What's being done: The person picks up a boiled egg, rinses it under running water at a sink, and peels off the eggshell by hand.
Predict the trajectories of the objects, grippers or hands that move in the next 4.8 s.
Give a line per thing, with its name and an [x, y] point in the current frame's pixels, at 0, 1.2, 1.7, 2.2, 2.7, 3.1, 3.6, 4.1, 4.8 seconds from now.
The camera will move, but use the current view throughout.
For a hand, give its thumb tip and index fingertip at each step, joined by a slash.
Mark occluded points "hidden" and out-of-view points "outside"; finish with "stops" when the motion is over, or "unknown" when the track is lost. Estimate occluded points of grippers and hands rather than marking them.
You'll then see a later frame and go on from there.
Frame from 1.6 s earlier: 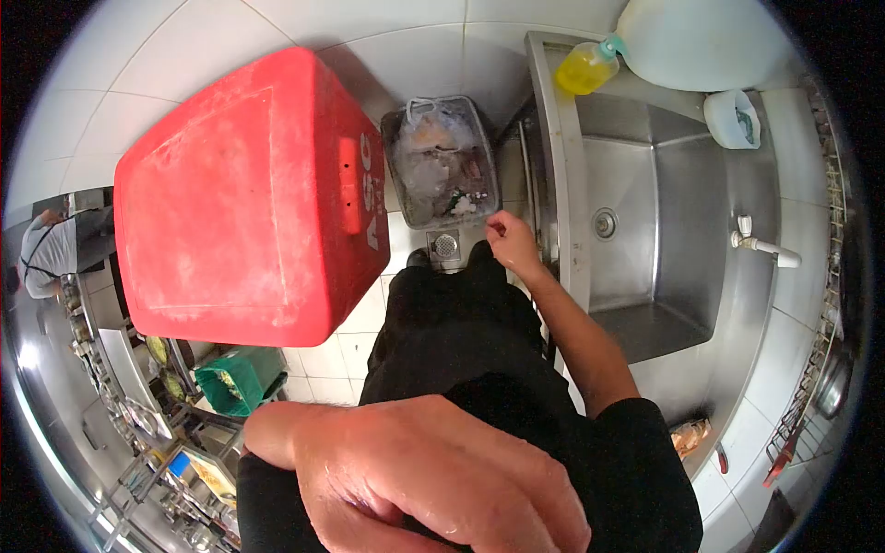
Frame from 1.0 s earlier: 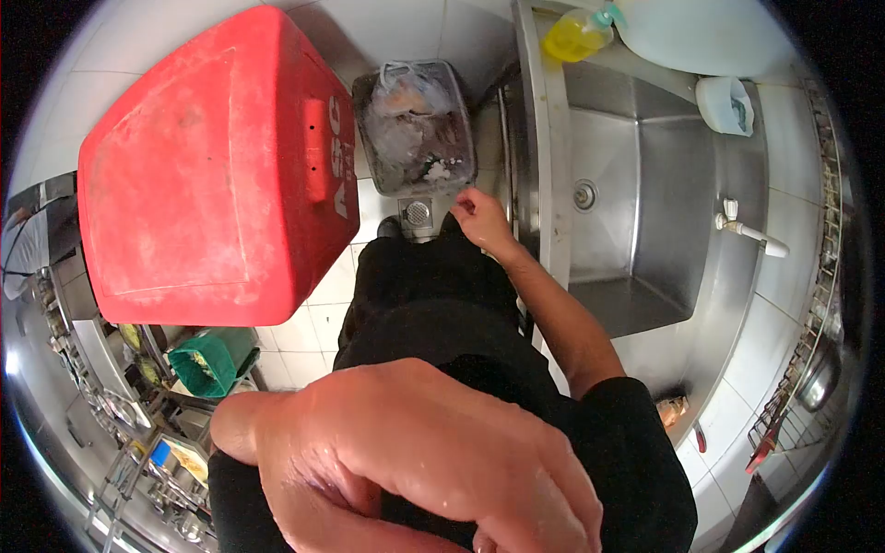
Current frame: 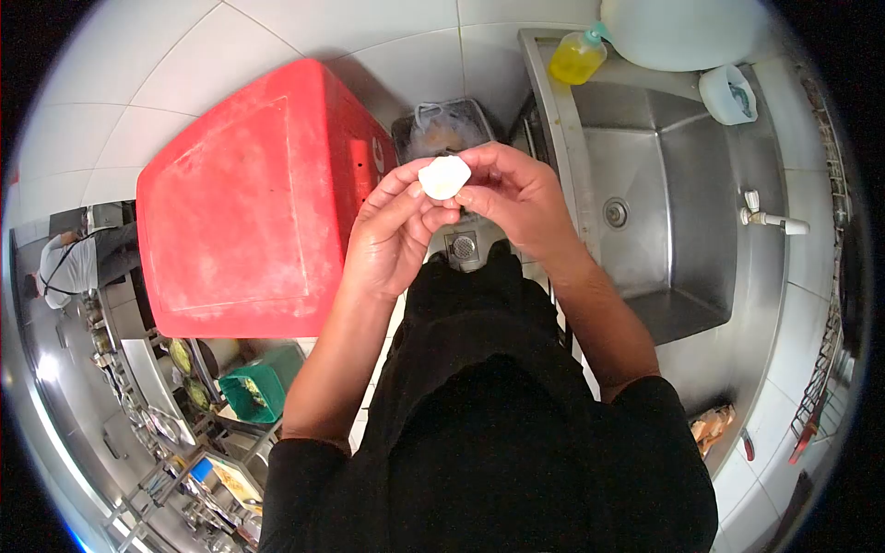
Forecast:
white boiled egg: [444, 177] [420, 174] [419, 174] [421, 168] [422, 167] [421, 164] [421, 169] [432, 335] hidden
left hand: [415, 183]/[430, 159] [409, 197]/[408, 160] [414, 195]/[408, 161] [411, 188]/[409, 154] [402, 182]/[411, 162] [403, 180]/[409, 155] [405, 184]/[413, 159] [381, 347]/[402, 257] [286, 383]/[353, 405]
right hand: [462, 194]/[454, 163] [460, 177]/[449, 171] [439, 180]/[436, 171] [449, 168]/[442, 168] [462, 168]/[451, 159] [441, 166]/[436, 160] [438, 171]/[438, 169] [471, 328]/[474, 310] [432, 468]/[440, 442]

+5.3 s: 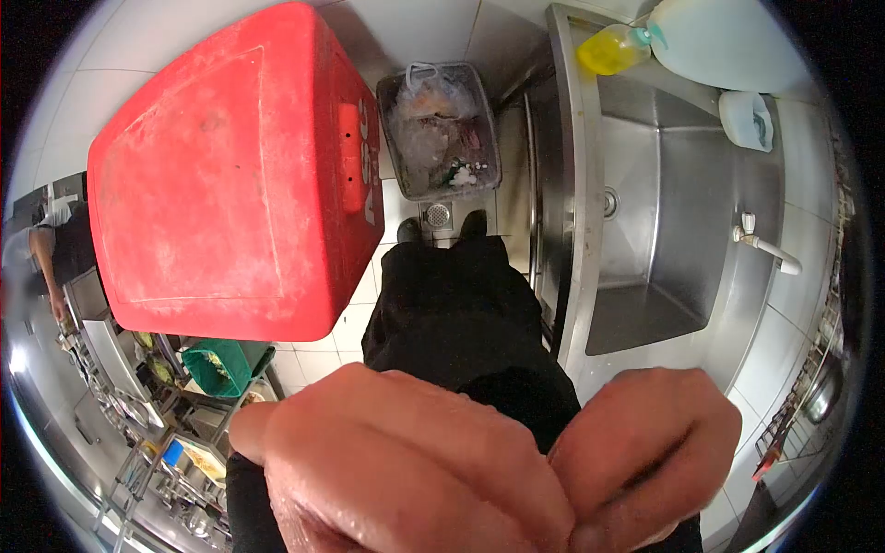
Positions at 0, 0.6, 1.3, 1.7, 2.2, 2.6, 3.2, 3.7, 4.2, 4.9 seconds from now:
white boiled egg: hidden [447, 374] [416, 173] [391, 158] [438, 161] [436, 171] [454, 186] [440, 199] [447, 214] [519, 328]
left hand: outside [389, 380]/[442, 287] [386, 181]/[397, 155] [365, 177]/[366, 150] [402, 175]/[410, 147] [405, 190]/[408, 159] [421, 202]/[424, 157] [411, 216]/[420, 177] [421, 228]/[430, 191] [320, 186]/[313, 157]
right hand: outside/[582, 536] [568, 184]/[561, 159] [446, 193]/[438, 165] [567, 165]/[566, 161] [464, 179]/[452, 155] [460, 184]/[439, 155] [467, 192]/[442, 163] [457, 198]/[436, 182] [454, 214]/[430, 185] [522, 323]/[482, 287]

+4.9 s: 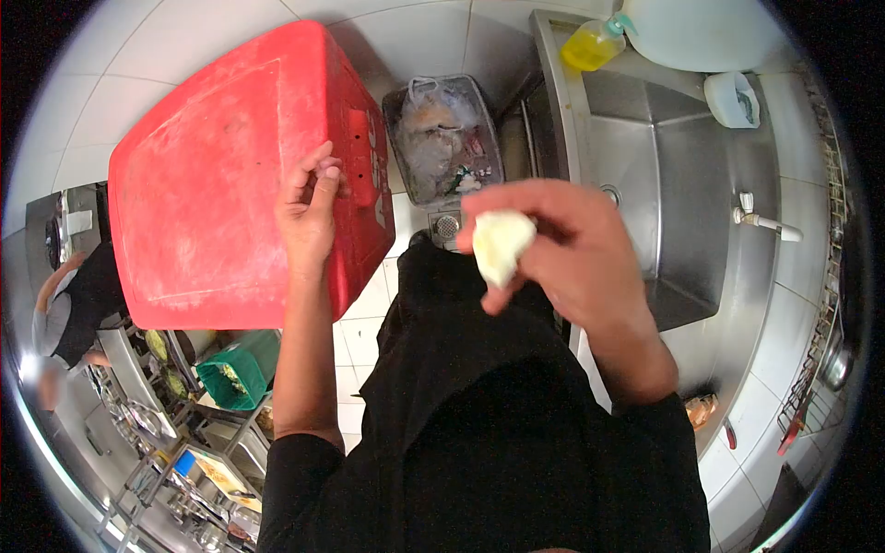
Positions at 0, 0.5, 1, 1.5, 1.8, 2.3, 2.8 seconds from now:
left hand: [333, 168]/[327, 145] [336, 168]/[334, 148] [340, 168]/[340, 151] [329, 175]/[330, 155] [306, 222]/[304, 204] [289, 390]/[283, 377] [367, 472]/[368, 469]
right hand: [505, 242]/[465, 209] [539, 497]/[522, 501] [564, 211]/[538, 198] [491, 209]/[502, 216] [499, 241]/[498, 219] [466, 251]/[468, 244] [346, 355]/[344, 346]

